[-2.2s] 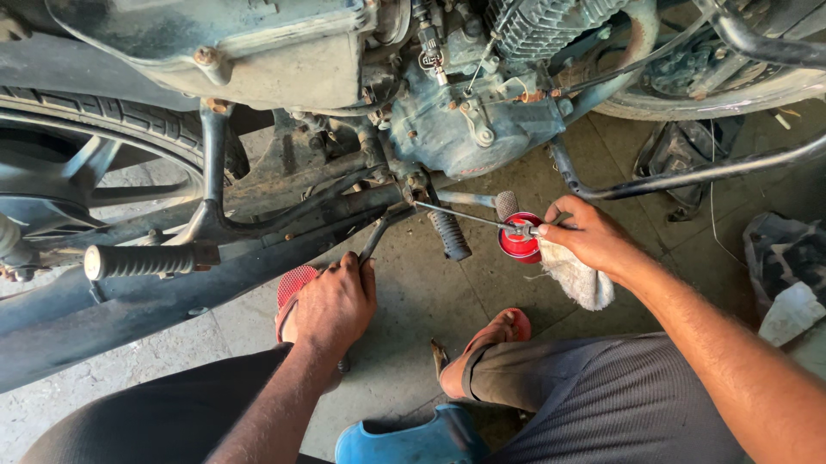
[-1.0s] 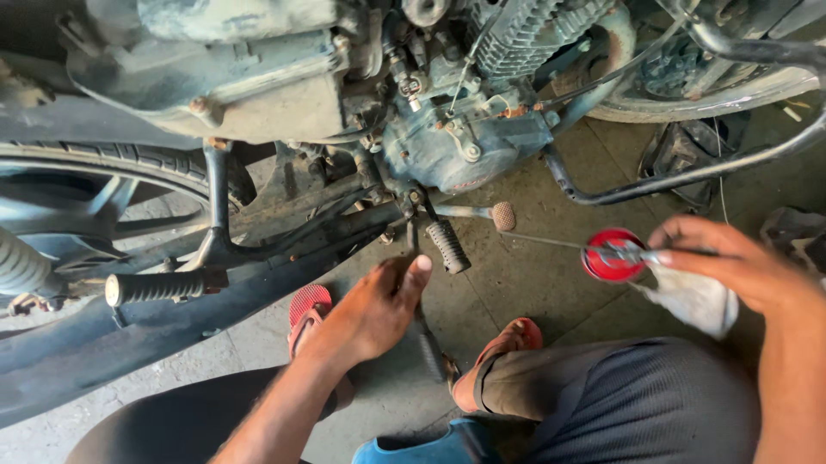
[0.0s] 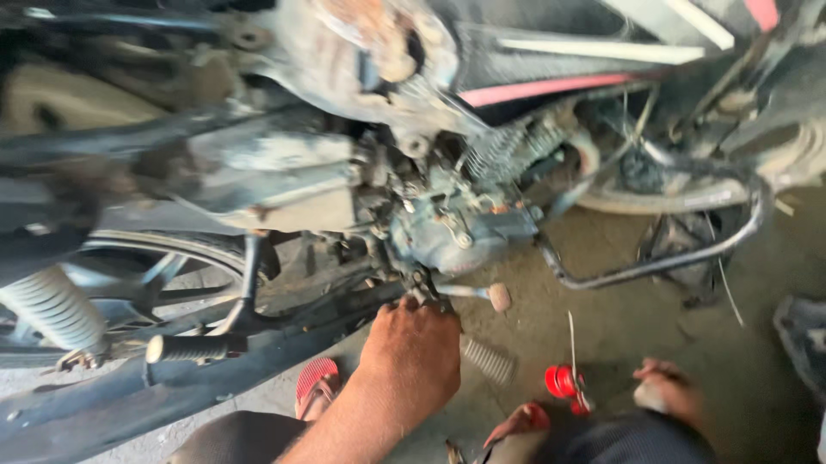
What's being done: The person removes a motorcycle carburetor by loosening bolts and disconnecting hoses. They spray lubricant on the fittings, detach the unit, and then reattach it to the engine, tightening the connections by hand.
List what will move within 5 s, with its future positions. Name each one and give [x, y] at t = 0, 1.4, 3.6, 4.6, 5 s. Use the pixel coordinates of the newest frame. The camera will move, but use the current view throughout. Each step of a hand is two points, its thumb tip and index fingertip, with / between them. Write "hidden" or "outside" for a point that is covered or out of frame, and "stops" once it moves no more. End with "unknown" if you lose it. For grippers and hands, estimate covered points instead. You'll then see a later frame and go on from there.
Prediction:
white rag: [649, 394] [414, 341] outside outside hidden
kick-start lever with rubber grip: [467, 345] [460, 230] stops
carburetor with attached hose: hidden hidden outside outside [718, 344]
left hand: [437, 359]/[438, 331] [358, 314]/[350, 314] [391, 339]/[367, 325] [357, 324]/[346, 314] [451, 345]/[470, 325]
right hand: [621, 347]/[616, 337] [469, 293]/[478, 279] [744, 456]/outside outside outside/[796, 375]

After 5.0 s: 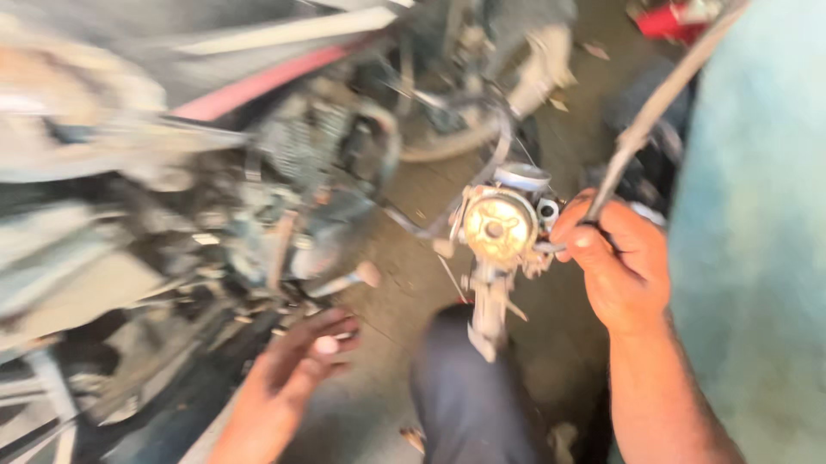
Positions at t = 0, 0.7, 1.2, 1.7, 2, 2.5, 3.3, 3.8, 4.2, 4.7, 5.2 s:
kick-start lever with rubber grip: [283, 238] [283, 238] [283, 238] [283, 238] [283, 238] [283, 238] [283, 238] [274, 227] [263, 230] [316, 294] [223, 399]
carburetor with attached hose: [499, 238] [304, 305] [299, 308] [309, 342] [296, 363] [292, 364] [345, 307] [361, 257] [397, 236] [406, 201] [367, 238]
left hand: [321, 344]/[339, 316] [252, 314]/[247, 286] [246, 328]/[253, 313] [254, 326]/[257, 302] [251, 342]/[271, 325] [227, 371]/[244, 341] [342, 379]/[295, 336] [261, 283]/[243, 261] [347, 288]/[316, 239] [351, 278]/[354, 297] [203, 227]/[262, 222]
right hand: [572, 233]/[556, 235] [371, 295]/[344, 247] [353, 333]/[324, 280] [335, 318]/[299, 307] [321, 339]/[302, 301] [335, 295]/[325, 295] [386, 276]/[345, 293] [412, 223]/[366, 242] [428, 186]/[368, 203] [422, 165]/[395, 162] [402, 191]/[367, 191]

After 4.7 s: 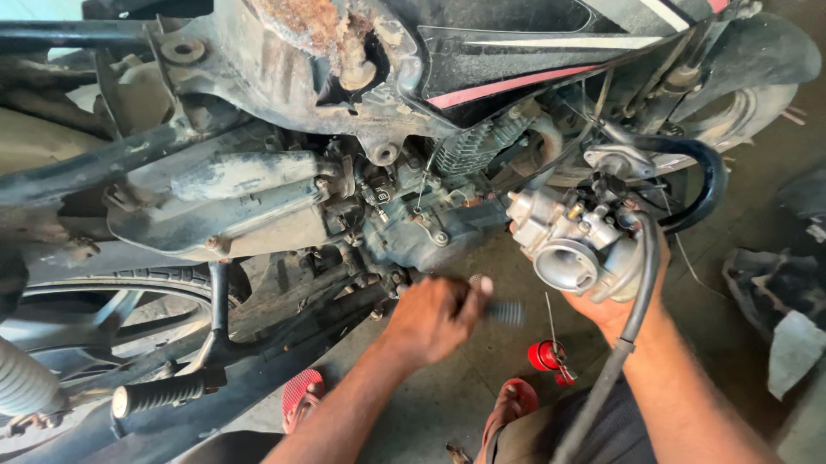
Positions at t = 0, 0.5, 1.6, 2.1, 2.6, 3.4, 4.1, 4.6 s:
kick-start lever with rubber grip: [471, 307] [372, 381] stops
carburetor with attached hose: [578, 238] [510, 258] [476, 255] [463, 264] [461, 254] [485, 255] [521, 248] [483, 216]
left hand: [479, 291]/[470, 308] [353, 194]/[403, 205] [396, 203]/[418, 203] [383, 208]/[406, 212] [383, 204]/[405, 206] [408, 211]/[374, 200] [497, 245]/[500, 216] [499, 278]/[490, 284]
right hand: [606, 204]/[568, 190] [561, 222]/[520, 209] [501, 233]/[490, 208] [482, 240]/[489, 206] [457, 299]/[492, 222] [537, 238]/[510, 213] [587, 212]/[548, 211] [530, 185]/[512, 171]

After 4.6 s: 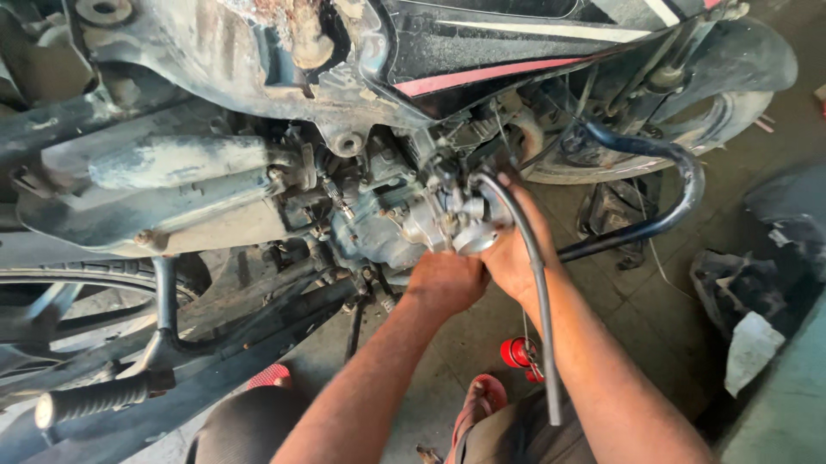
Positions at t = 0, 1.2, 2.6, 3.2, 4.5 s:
carburetor with attached hose: [458, 213] [443, 244] [426, 237] [418, 235] [419, 238]
left hand: [473, 276]/[465, 282] [397, 195]/[402, 200] [387, 192]/[377, 187] [414, 235]/[382, 190] [384, 230]/[379, 183]
right hand: [508, 183]/[490, 167] [493, 212]/[474, 213] [458, 224]/[450, 204] [440, 231]/[441, 207] [422, 244]/[433, 208]

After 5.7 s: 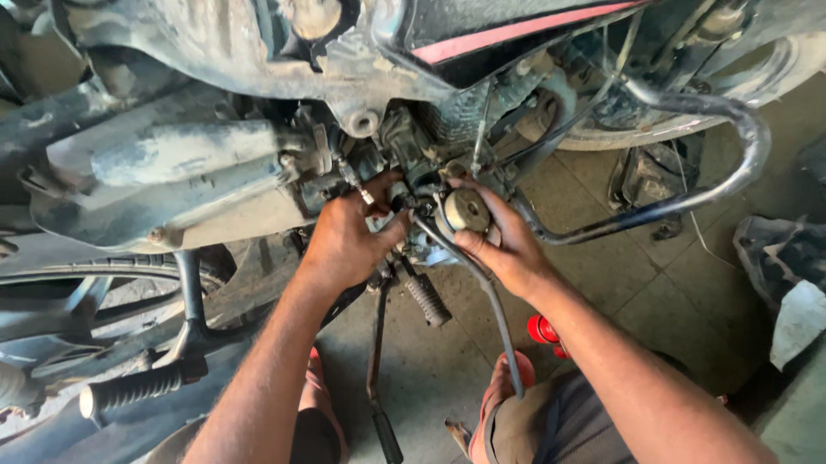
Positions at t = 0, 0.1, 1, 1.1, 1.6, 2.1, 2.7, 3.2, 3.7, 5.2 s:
carburetor with attached hose: [439, 219] [440, 215] [437, 208] [438, 216] [419, 223] [417, 240] [418, 245] [412, 244] [390, 267] [434, 231]
left hand: [405, 221]/[395, 172] [404, 219]/[393, 171] [370, 187]/[383, 182] [367, 205]/[375, 200] [360, 214]/[397, 217] [380, 213]/[406, 218] [382, 234]/[393, 211] [377, 221]/[395, 211] [357, 233]/[379, 220] [380, 216]/[417, 218]
right hand: [456, 235]/[455, 182] [452, 236]/[453, 180] [443, 223]/[454, 187] [442, 231]/[457, 189] [437, 230]/[439, 198] [427, 259]/[390, 238] [408, 229]/[384, 216] [430, 227]/[407, 227] [349, 212]/[361, 187] [412, 158]/[370, 121]

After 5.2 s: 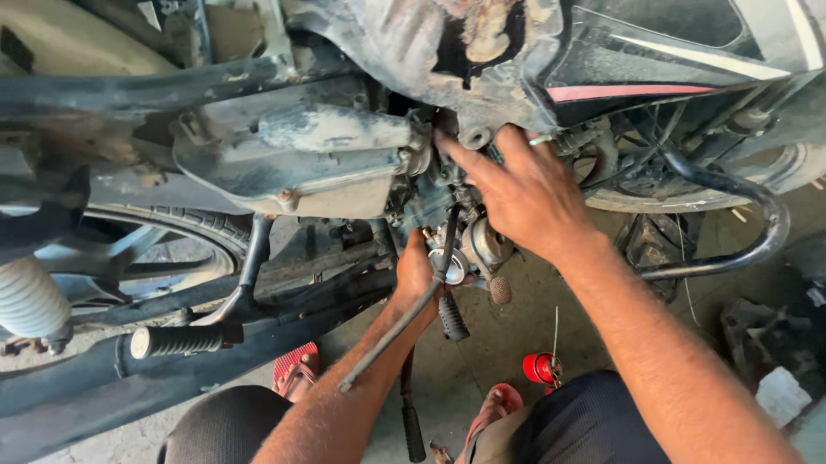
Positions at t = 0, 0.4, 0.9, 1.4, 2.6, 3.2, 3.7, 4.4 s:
carburetor with attached hose: [465, 251] [469, 238] [479, 231] [476, 228] [483, 227] [487, 226] [483, 223] [492, 220]
left hand: [418, 228]/[450, 237] [419, 222]/[451, 237] [424, 216]/[459, 230] [426, 206]/[458, 223] [437, 208]/[447, 217] [444, 205]/[455, 210] [433, 208]/[449, 207] [438, 220]/[431, 203]
right hand: [478, 178]/[452, 138] [511, 176]/[490, 163] [517, 181]/[490, 165] [498, 198]/[491, 175] [507, 207]/[494, 184] [506, 202]/[496, 182] [507, 195]/[492, 166] [540, 225]/[502, 216]

